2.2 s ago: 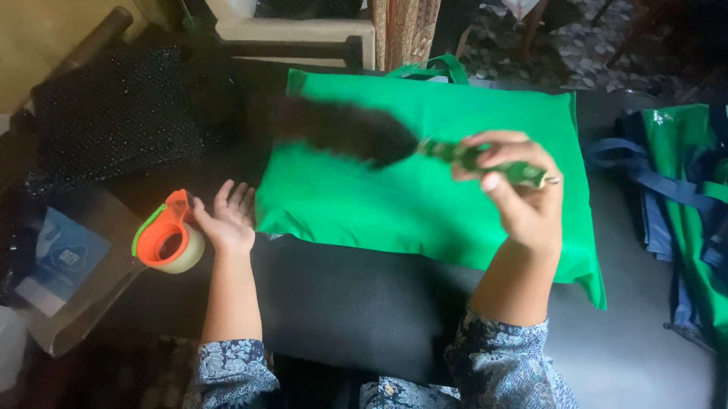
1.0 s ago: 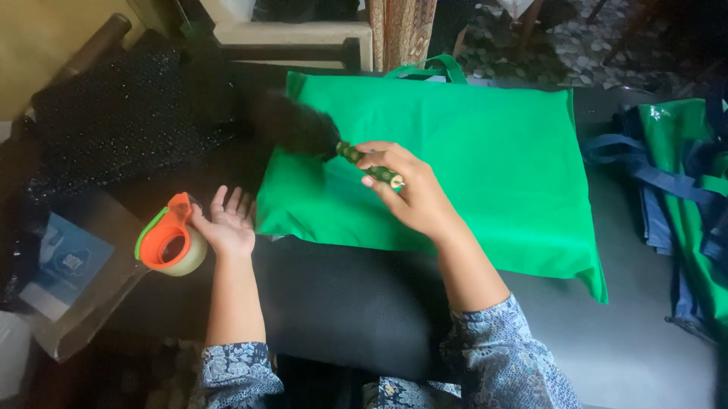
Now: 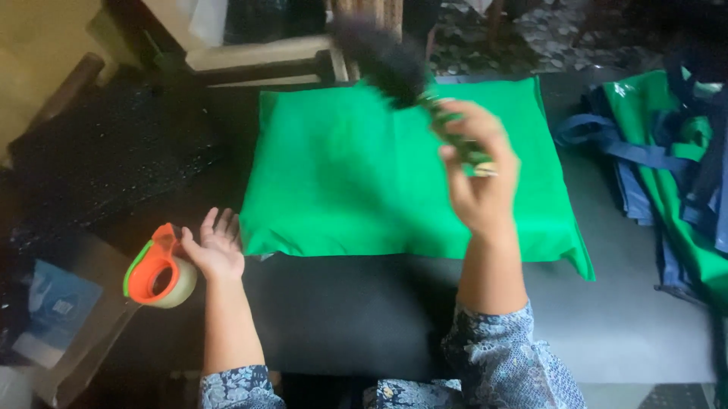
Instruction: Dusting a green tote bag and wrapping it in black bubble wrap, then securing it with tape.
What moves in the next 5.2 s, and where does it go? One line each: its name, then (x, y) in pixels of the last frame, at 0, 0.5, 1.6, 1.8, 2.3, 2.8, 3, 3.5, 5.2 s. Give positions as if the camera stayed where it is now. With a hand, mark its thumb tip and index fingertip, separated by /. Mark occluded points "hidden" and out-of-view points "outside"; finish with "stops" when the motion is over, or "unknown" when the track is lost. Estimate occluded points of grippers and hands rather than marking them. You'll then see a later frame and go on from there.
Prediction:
feather duster with green handle: (407, 82) (599, 109) (532, 168) (513, 152) (478, 171) (524, 201) (396, 276) (638, 323) outside
left hand: (180, 227)/(211, 206) (199, 224)/(227, 205) (207, 219)/(235, 203) (208, 219)/(236, 203) (211, 218)/(238, 203) (232, 221)/(248, 210) (240, 225)/(250, 212) (243, 229)/(249, 214) (238, 233)/(245, 218)
right hand: (441, 142)/(446, 133) (597, 111)/(609, 97) (494, 175)/(517, 142) (481, 154)/(498, 126) (454, 175)/(472, 143) (716, 304)/(723, 280) (551, 257)/(540, 246) outside outside

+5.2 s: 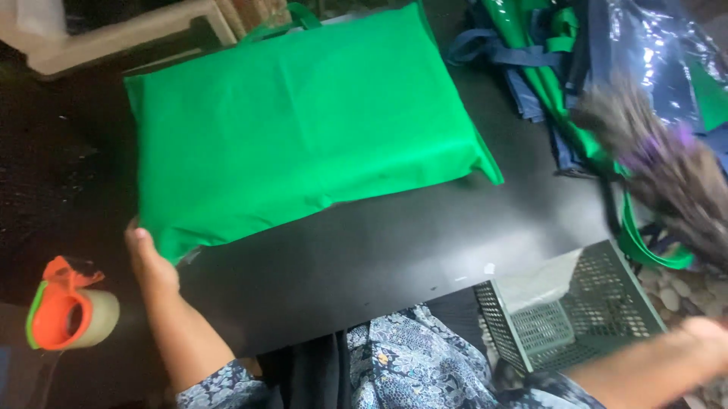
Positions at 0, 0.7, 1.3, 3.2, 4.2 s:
feather duster with green handle: (682, 187) (569, 190) stops
filled green tote bag: (301, 127) (300, 131) (439, 106) (471, 107) (471, 107)
large black bubble wrap sheet: hidden hidden hidden outside (291, 153)
left hand: (138, 233)/(144, 216) (170, 221)/(157, 211) (306, 210)/(295, 196) outside (184, 187)/(190, 155)
right hand: outside (486, 152)/(480, 140) (649, 110)/(668, 114) (427, 169)/(434, 147) (372, 151)/(378, 147)

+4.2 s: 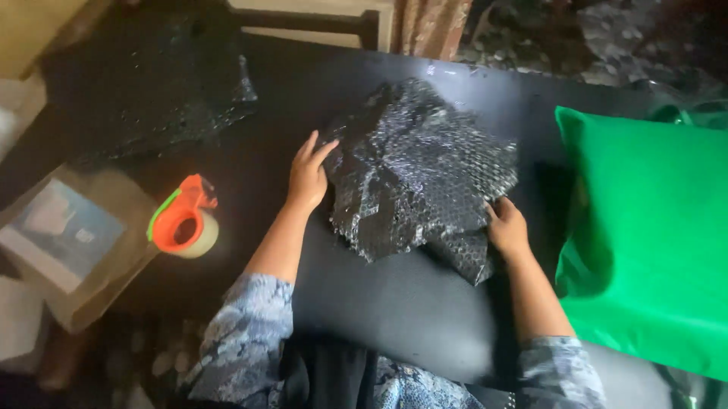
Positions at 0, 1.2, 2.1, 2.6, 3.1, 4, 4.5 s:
large black bubble wrap sheet: (415, 176) (380, 181) (375, 193) (375, 189) (373, 193) (361, 197) (334, 199)
orange tape dispenser with tape roll: (183, 223) (183, 223) (183, 223) (183, 223) (179, 222) (86, 217) (86, 217)
left hand: (316, 162)/(337, 140) (230, 130)/(264, 130) (229, 279)/(240, 230) outside (202, 263)/(186, 236) (200, 254)/(173, 239) (173, 219)/(161, 199)
right hand: (485, 208)/(491, 205) (570, 214)/(556, 172) (521, 218)/(526, 187) (516, 214)/(512, 194) (500, 225)/(513, 195) (495, 212)/(525, 181) (442, 224)/(469, 186)

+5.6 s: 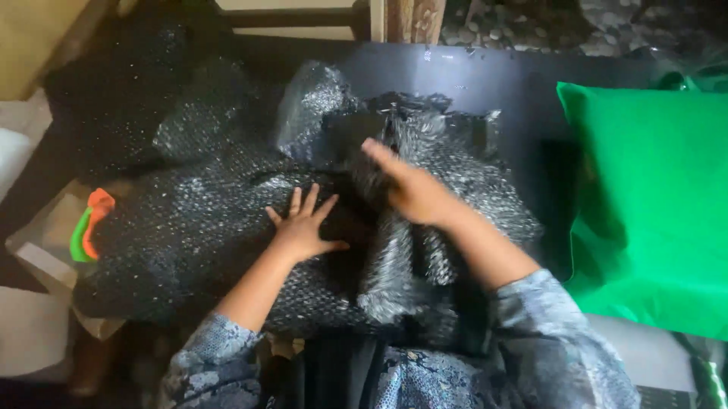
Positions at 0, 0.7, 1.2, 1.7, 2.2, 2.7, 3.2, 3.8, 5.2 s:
large black bubble wrap sheet: (330, 216) (350, 203) (352, 198) (356, 174) (362, 139) (370, 166) (370, 181) (372, 184) (349, 192)
left hand: (344, 246)/(333, 198) (268, 161)/(251, 157) (337, 150)/(325, 128) (263, 58)/(255, 55) (374, 167)/(372, 116) (343, 225)/(346, 175) (406, 268)/(417, 223) (393, 247)/(392, 242) (535, 336)/(550, 308)
right hand: (400, 192)/(375, 139) (557, 224)/(553, 211) (448, 146)/(444, 112) (477, 138)/(489, 120) (498, 110)/(541, 89) (488, 252)/(491, 220) (508, 281)/(524, 261) (559, 337)/(565, 323) (680, 293)/(705, 248)

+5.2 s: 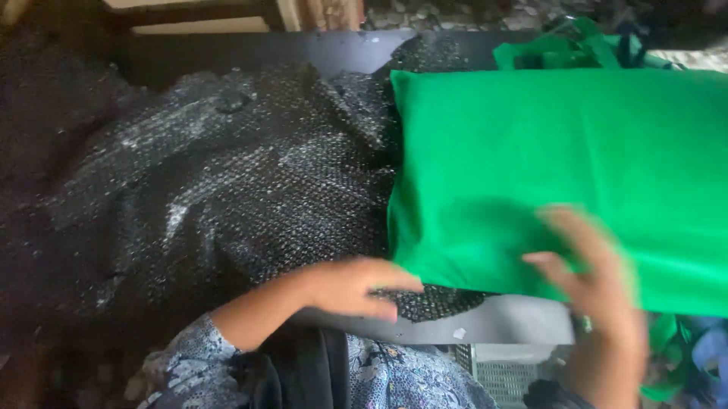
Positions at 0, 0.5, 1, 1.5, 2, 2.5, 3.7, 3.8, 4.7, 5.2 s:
filled green tote bag: (580, 182) (579, 181) (449, 115) (248, 175) (297, 168) (439, 195) (417, 148) (410, 167) (393, 190) (406, 185)
large black bubble wrap sheet: (262, 187) (262, 187) (262, 187) (448, 199) (495, 192) (180, 170) (319, 322) stops
left hand: (395, 316)/(420, 286) (456, 246)/(442, 211) (205, 210)/(166, 184) (63, 224)/(75, 226) (125, 226)/(116, 211) (261, 214)/(250, 192) (171, 172)/(148, 101) (213, 217)/(184, 154) (129, 248)/(118, 237) (129, 291)/(100, 298)

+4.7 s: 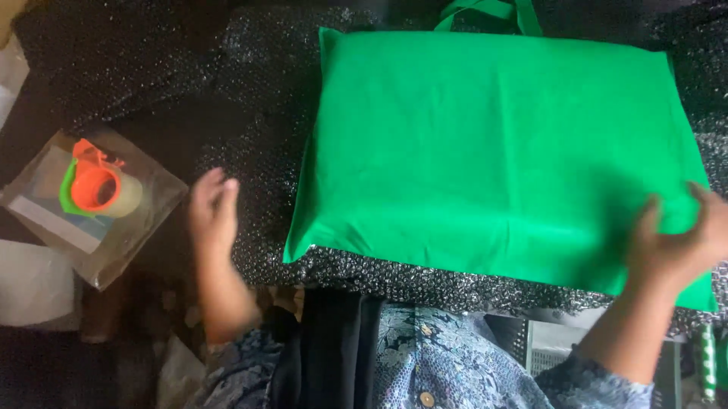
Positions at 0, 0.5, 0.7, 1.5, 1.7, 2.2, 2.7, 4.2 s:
filled green tote bag: (500, 157) (509, 154) (514, 148) (525, 154) stops
large black bubble wrap sheet: (267, 170) (267, 170) (237, 185) (368, 171) (376, 176) (388, 197) (375, 194) (435, 135)
left hand: (234, 187)/(220, 175) (215, 232)/(187, 235) (211, 235)/(196, 239) (424, 242)/(424, 233) (429, 237)/(435, 232) (337, 285)/(338, 256) (310, 284)/(305, 289) (428, 62)/(434, 47)
right hand: (652, 203)/(680, 190) (325, 234)/(306, 215) (327, 221)/(326, 206) (417, 150)/(439, 130) (409, 197)/(405, 188) (418, 243)/(409, 199) (415, 255)/(406, 212) (418, 251)/(413, 207)

